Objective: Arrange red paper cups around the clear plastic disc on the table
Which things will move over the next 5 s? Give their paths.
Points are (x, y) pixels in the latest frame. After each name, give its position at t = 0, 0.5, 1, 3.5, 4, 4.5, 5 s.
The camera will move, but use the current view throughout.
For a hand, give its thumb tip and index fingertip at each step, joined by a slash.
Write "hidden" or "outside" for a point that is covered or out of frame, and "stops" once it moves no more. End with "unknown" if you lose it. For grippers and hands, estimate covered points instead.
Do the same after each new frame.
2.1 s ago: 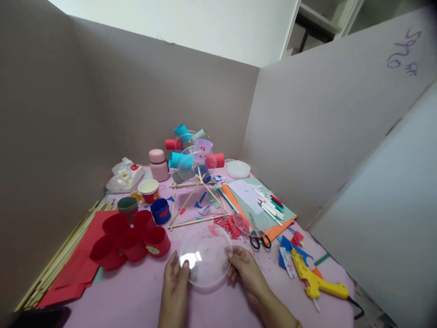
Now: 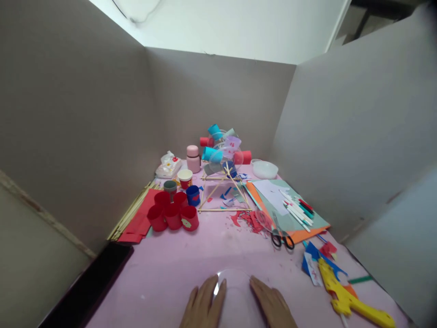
clear plastic disc: (238, 297) (234, 312) stops
grey-green paper cup with red heart: (170, 188) (170, 188) (170, 188) (177, 180) (156, 235) (158, 238) (158, 238)
left hand: outside/(225, 283) (183, 236)/(180, 222) (178, 237)/(180, 230) unknown

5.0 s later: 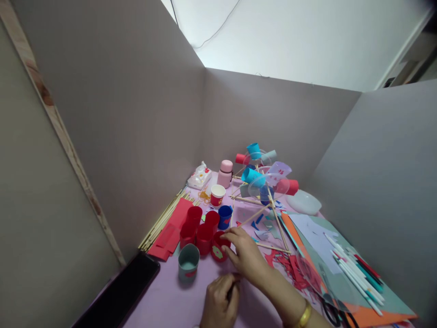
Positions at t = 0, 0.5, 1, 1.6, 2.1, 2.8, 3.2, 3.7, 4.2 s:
red paper cup with small green flower: (220, 246) (218, 250) (218, 250) (272, 281) outside outside outside outside outside
plain red paper cup: (204, 239) (204, 239) (205, 238) (257, 253) outside outside outside outside outside
left hand: (234, 286)/(245, 286) (235, 286)/(245, 282) (233, 283)/(242, 287) (236, 277)/(239, 273) outside/(296, 308) outside/(260, 316) outside/(244, 314) outside/(241, 322) outside
right hand: (225, 248)/(218, 241) (216, 242)/(209, 236) (214, 246)/(211, 241) (273, 260)/(270, 262) outside outside outside outside outside

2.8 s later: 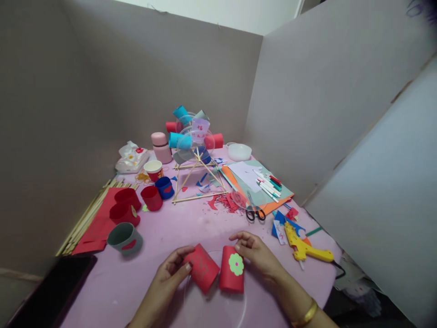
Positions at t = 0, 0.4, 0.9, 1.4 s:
red paper cup with small green flower: (232, 269) (232, 263) stops
plain red paper cup: (201, 268) (196, 276) (195, 276) (190, 281)
left hand: (192, 259)/(195, 249) (184, 270)/(184, 256) (184, 273)/(181, 262) (183, 276)/(183, 265)
right hand: (233, 246)/(231, 241) (239, 242)/(239, 238) stops

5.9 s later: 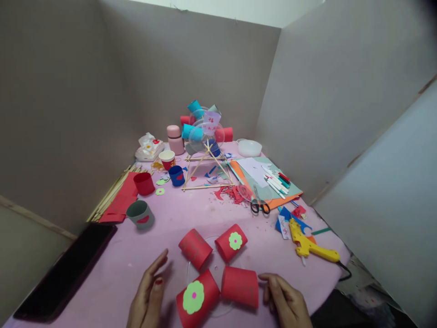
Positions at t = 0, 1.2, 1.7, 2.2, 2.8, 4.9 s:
plain red paper cup: (240, 287) (240, 277) (247, 275) (244, 273) (239, 278) (239, 278)
left hand: (158, 273)/(164, 256) (194, 293)/(186, 252) unknown
right hand: (269, 277)/(257, 280) (253, 278)/(252, 248) (247, 306)/(248, 262) (256, 292)/(253, 257) (241, 233)/(241, 242) (265, 283)/(266, 290)

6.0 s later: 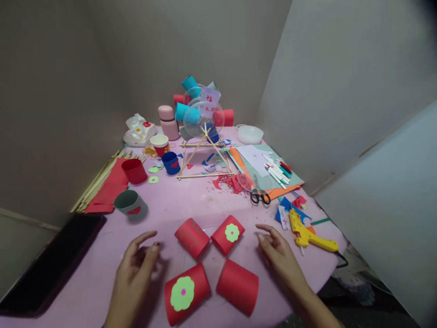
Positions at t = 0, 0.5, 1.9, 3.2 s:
left hand: (158, 245)/(155, 234) (177, 228)/(179, 224) (177, 232)/(178, 238) (180, 231)/(181, 236)
right hand: (260, 235)/(256, 229) (248, 223)/(250, 233) (249, 226)/(250, 237) (245, 225)/(246, 236)

